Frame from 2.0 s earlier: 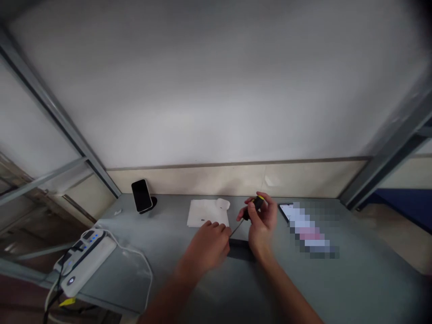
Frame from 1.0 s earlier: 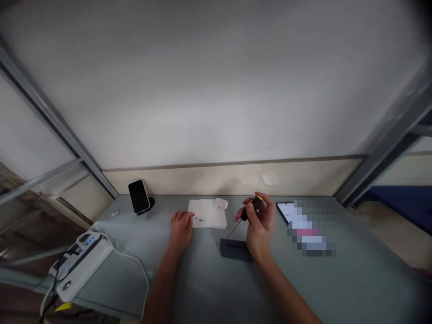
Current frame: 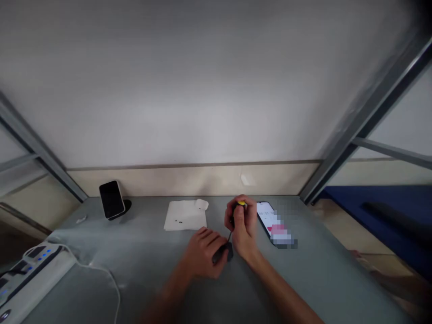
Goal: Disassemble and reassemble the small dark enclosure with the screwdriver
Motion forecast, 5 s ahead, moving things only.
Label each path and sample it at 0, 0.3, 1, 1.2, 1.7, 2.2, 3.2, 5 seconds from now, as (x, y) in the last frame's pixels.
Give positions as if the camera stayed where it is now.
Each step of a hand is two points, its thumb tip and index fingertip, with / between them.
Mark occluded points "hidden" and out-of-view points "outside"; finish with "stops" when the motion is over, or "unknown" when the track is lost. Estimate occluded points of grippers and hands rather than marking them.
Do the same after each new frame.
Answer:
left hand: (226, 249)/(228, 246) (223, 249)/(229, 246) (225, 248)/(230, 246) (226, 248)/(230, 246) (225, 247)/(229, 244) (230, 252)/(227, 244) (235, 256)/(223, 246) (235, 257)/(225, 246)
right hand: (240, 205)/(238, 202) (245, 207)/(241, 204) (235, 215)/(243, 208) (234, 218)/(240, 210) (235, 215)/(244, 208) (240, 218)/(234, 215) (236, 220)/(234, 216) unknown

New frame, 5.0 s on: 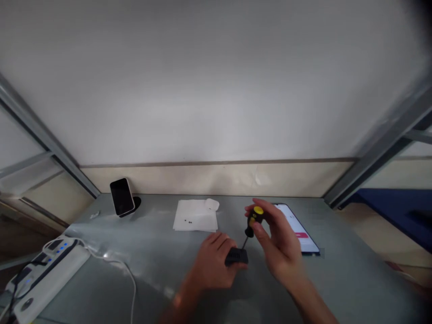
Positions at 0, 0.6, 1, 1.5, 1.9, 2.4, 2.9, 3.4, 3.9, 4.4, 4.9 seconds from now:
black and yellow screwdriver: hidden (251, 225) (255, 221) (258, 221) (259, 217) (260, 216) (254, 215) (255, 215) (255, 216) (254, 236) (249, 227)
left hand: (250, 265)/(238, 252) (247, 263)/(241, 255) (246, 263)/(242, 255) (247, 263)/(242, 255) (247, 264)/(242, 252) (242, 259)/(240, 245) (223, 236)/(226, 240) (196, 218)/(200, 218) (182, 217)/(186, 216) (223, 256)/(221, 241) (223, 240)/(222, 246)

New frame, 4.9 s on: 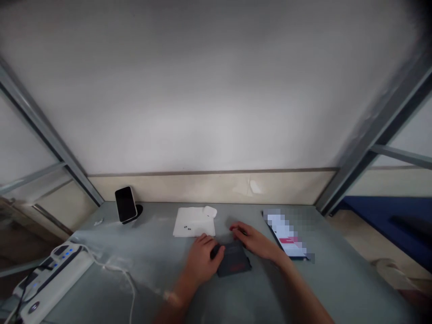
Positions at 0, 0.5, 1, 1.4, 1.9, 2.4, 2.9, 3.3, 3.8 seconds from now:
black and yellow screwdriver: (244, 233) (250, 236) (242, 237) (247, 227) (247, 221) (238, 233) (237, 234) (236, 237) (233, 242)
dark enclosure base: (231, 260) (231, 258) (227, 252) (223, 250) (216, 282) (228, 275) stops
dark enclosure cover: (232, 257) (233, 255) (230, 248) (233, 240) (234, 237) (229, 239) stops
green circuit board: hidden hidden hidden hidden (222, 277) (233, 270) stops
left hand: (220, 245)/(219, 252) (237, 276)/(237, 251) (234, 266)/(233, 245) (229, 262)/(226, 240) (213, 297)/(220, 263) (230, 287)/(231, 258) (231, 287)/(232, 260) stops
right hand: (232, 229)/(229, 232) (240, 233)/(245, 243) (231, 237)/(233, 239) (239, 228)/(236, 224) (236, 216)/(234, 215) (231, 218)/(231, 224) (230, 220)/(231, 225) (229, 224)/(230, 231) (226, 230)/(227, 241)

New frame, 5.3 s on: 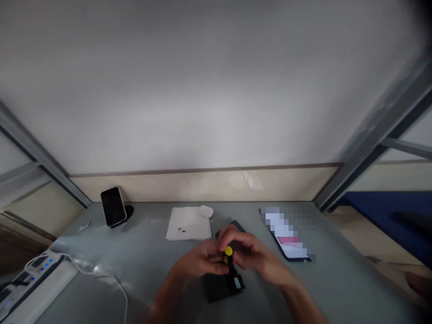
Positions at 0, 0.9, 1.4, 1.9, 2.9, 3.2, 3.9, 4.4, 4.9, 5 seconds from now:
black and yellow screwdriver: (229, 259) (230, 252) (231, 256) (228, 256) (235, 240) (243, 230) (233, 238) (240, 226) stops
right hand: (230, 254)/(222, 252) (229, 256)/(220, 253) (232, 269)/(227, 257) (232, 265)/(223, 254) (242, 230)/(235, 226) (253, 217)/(247, 213) (238, 227)/(233, 224) (252, 214)/(247, 211) stops

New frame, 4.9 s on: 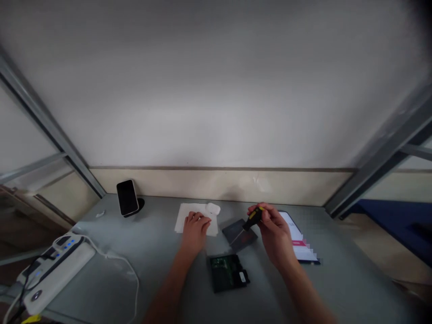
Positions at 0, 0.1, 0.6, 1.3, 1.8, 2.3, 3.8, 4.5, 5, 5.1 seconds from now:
black and yellow screwdriver: (250, 222) (249, 223) (226, 236) (219, 241) (217, 243) (216, 244) (217, 242) (214, 239) (220, 240) (220, 240)
left hand: (209, 222)/(212, 223) (212, 223)/(215, 225) (222, 230)/(222, 236) (218, 238)/(220, 236) (216, 245)/(219, 240) (221, 253)/(220, 242) (218, 249)/(221, 242) (222, 251)/(219, 236) (220, 247)/(222, 234) (222, 249)/(223, 235)
right hand: (262, 210)/(258, 207) (260, 210)/(256, 208) (234, 225)/(228, 222) (223, 234)/(215, 231) (216, 239)/(211, 232) (215, 240)/(211, 235) (221, 240)/(212, 231) (214, 242)/(214, 231) (224, 236)/(216, 229) (220, 237)/(216, 231)

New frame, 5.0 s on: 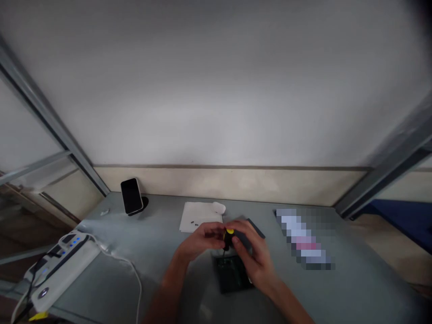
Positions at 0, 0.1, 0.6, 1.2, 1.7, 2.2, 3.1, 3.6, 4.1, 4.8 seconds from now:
black and yellow screwdriver: (228, 240) (229, 240) (227, 241) (228, 239) (228, 239) (240, 230) (242, 229) (259, 232) (273, 286) (279, 303)
dark enclosure base: (232, 274) (232, 274) (232, 274) (232, 274) (232, 274) (232, 274) (232, 274) (232, 274) (229, 282) (190, 279)
green circuit board: (234, 265) (234, 265) (234, 265) (234, 265) (234, 265) (234, 265) (234, 265) (234, 265) (242, 282) (256, 293)
left hand: (228, 248)/(230, 234) (231, 250)/(230, 234) (231, 252)/(229, 235) (229, 247)/(230, 234) (223, 248)/(226, 231) (224, 249)/(229, 241) (208, 224)/(214, 222) (211, 224)/(219, 225) (227, 304)/(229, 265) (182, 281)/(182, 245)
right hand: (233, 236)/(224, 229) (229, 237)/(225, 230) (226, 238)/(224, 229) (230, 236)/(221, 226) (226, 237)/(221, 225) (242, 227)/(240, 218) (242, 227)/(241, 219) (256, 228)/(250, 220) (255, 281)/(243, 265) (272, 289)/(255, 269)

